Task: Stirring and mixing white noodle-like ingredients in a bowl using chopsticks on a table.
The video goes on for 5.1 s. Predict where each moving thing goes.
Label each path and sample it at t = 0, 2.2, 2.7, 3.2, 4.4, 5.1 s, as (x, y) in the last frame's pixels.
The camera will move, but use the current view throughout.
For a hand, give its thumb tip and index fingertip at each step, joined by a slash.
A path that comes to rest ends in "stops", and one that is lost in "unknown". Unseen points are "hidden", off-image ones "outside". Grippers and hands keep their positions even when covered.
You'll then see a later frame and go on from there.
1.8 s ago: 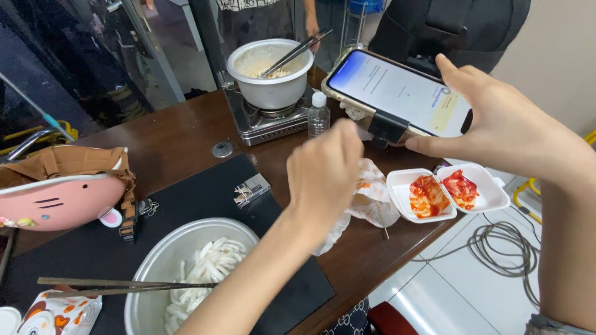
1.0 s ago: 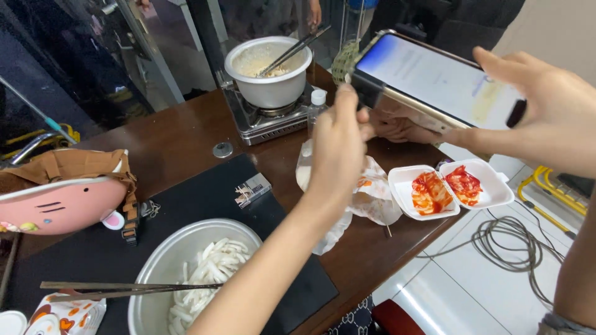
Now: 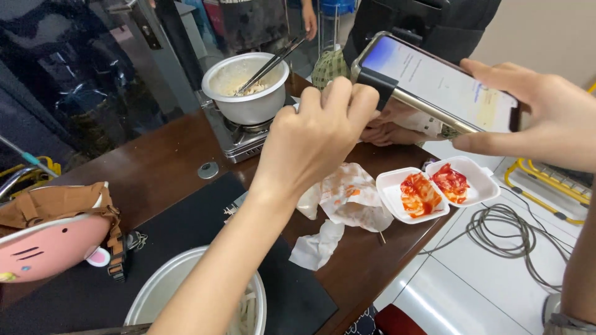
smartphone: (440, 88) (390, 128) hidden hidden hidden hidden
pair of dark wooden chopsticks: (126, 329) (126, 329) (126, 329) (126, 329) outside (146, 331)
white noodle-like strips: (246, 312) (246, 312) (246, 312) (246, 312) (149, 304) (154, 289)
right hand: (458, 141)/(464, 64) (386, 152)/(409, 138) unknown

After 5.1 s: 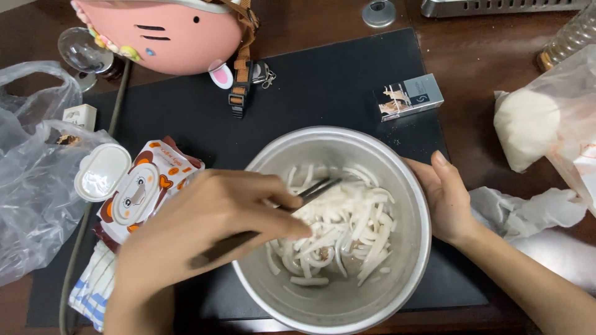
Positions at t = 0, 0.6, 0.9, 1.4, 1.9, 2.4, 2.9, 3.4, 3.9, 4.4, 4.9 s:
pair of dark wooden chopsticks: (265, 223) (292, 261) (272, 230) (310, 315) (279, 322) (287, 272) (244, 237) (228, 216) (245, 248) (282, 271) (243, 240)
white noodle-like strips: (333, 226) (333, 220) (335, 221) (330, 230) (331, 231) (329, 222) (318, 221) (318, 219) (329, 229) (327, 228) (320, 224)
left hand: (278, 224)/(303, 238) (301, 280)/(330, 275) (282, 242)/(305, 235) outside outside (307, 301)/(299, 282) (253, 237)/(259, 235) (228, 221)/(236, 218) (240, 264)/(250, 264) (292, 297)/(288, 284) (255, 258)/(252, 250)

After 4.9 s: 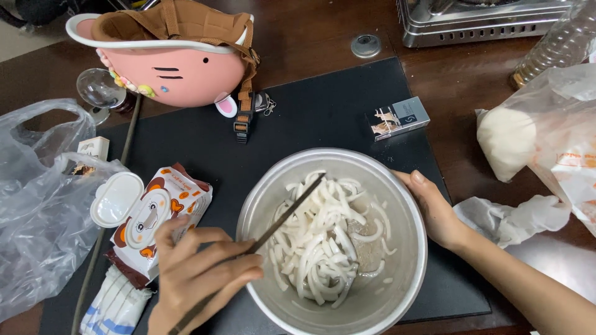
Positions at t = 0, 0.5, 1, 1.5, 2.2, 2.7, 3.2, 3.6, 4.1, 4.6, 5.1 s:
pair of dark wooden chopsticks: (250, 253) (255, 260) (293, 289) (241, 248) (298, 267) (306, 299) (295, 251) (226, 247) (289, 209) (291, 210) (280, 211)
white noodle-like strips: (321, 237) (331, 242) (333, 240) (326, 238) (338, 242) (331, 240) (333, 239) (330, 239) (330, 239) (331, 237) (324, 237)
left hand: (262, 268)/(259, 261) (263, 269)/(268, 272) (295, 309)/(292, 304) (245, 258)/(249, 257) (302, 275)/(303, 281) (300, 317)/(298, 317) (308, 260)/(305, 254) (234, 250)/(236, 247) (306, 207)/(304, 212) (309, 213)/(306, 219) (295, 211)/(299, 211)
right hand: (411, 173)/(365, 182) (410, 172)/(364, 178) (409, 172)/(363, 176) (408, 172)/(364, 174) stops

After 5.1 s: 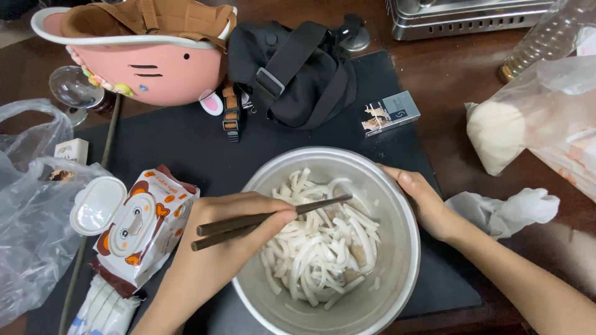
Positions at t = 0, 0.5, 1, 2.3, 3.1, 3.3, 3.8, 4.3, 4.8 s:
pair of dark wooden chopsticks: (272, 217) (266, 211) (266, 218) (291, 237) (298, 211) (288, 216) (311, 215) (305, 214) (315, 213)
white noodle-like strips: (319, 242) (319, 238) (322, 235) (330, 246) (337, 265) (339, 261) (343, 250) (339, 245) (334, 251)
left hand: (288, 216)/(291, 215) (285, 209)/(284, 211) (288, 213)/(285, 217) (317, 224)/(299, 248) (334, 198)/(323, 215) (316, 198)/(307, 219) (341, 201)/(322, 229) (337, 197)/(320, 226) (343, 200)/(330, 225)
right hand: (396, 172)/(356, 169) (397, 173)/(354, 175) (398, 174)/(354, 181) (396, 173)/(356, 169) (398, 176)/(356, 169) (400, 176)/(353, 175) stops

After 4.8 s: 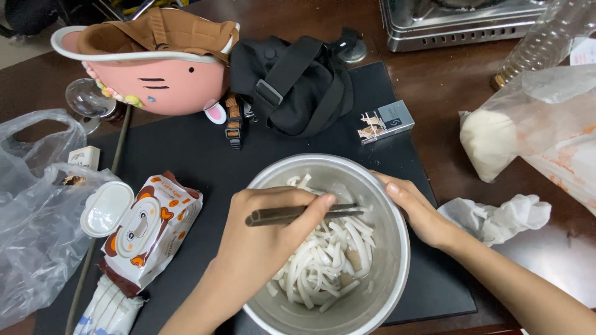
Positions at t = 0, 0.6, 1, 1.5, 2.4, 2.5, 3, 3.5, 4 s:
pair of dark wooden chopsticks: (304, 214) (269, 234) (284, 224) (304, 222) (290, 240) (305, 232) (304, 236) (302, 244) (308, 238)
white noodle-like strips: (321, 249) (304, 256) (317, 247) (323, 244) (327, 240) (330, 242) (330, 244) stops
left hand: (330, 202)/(319, 225) (302, 232)/(301, 238) (315, 224)/(311, 229) (331, 223)/(329, 228) (325, 236)/(324, 241) (330, 230)/(330, 238) (332, 232)/(330, 242) (337, 236)/(337, 244) (340, 238)/(341, 238)

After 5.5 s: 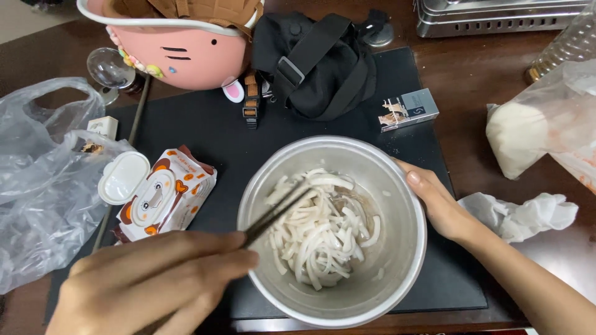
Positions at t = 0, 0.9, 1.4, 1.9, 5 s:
pair of dark wooden chopsticks: (244, 240) (262, 249) (234, 252) (305, 232) hidden
white noodle-like strips: (321, 228) (322, 220) (325, 226) (349, 220) (393, 278)
left hand: (226, 267)/(257, 261) (285, 261)/(303, 269) (232, 289)/(238, 294) (330, 247)/(343, 252) unknown
right hand: (407, 171)/(366, 165) (407, 170)/(368, 164) (405, 169)/(366, 165) (410, 168)/(367, 169) outside

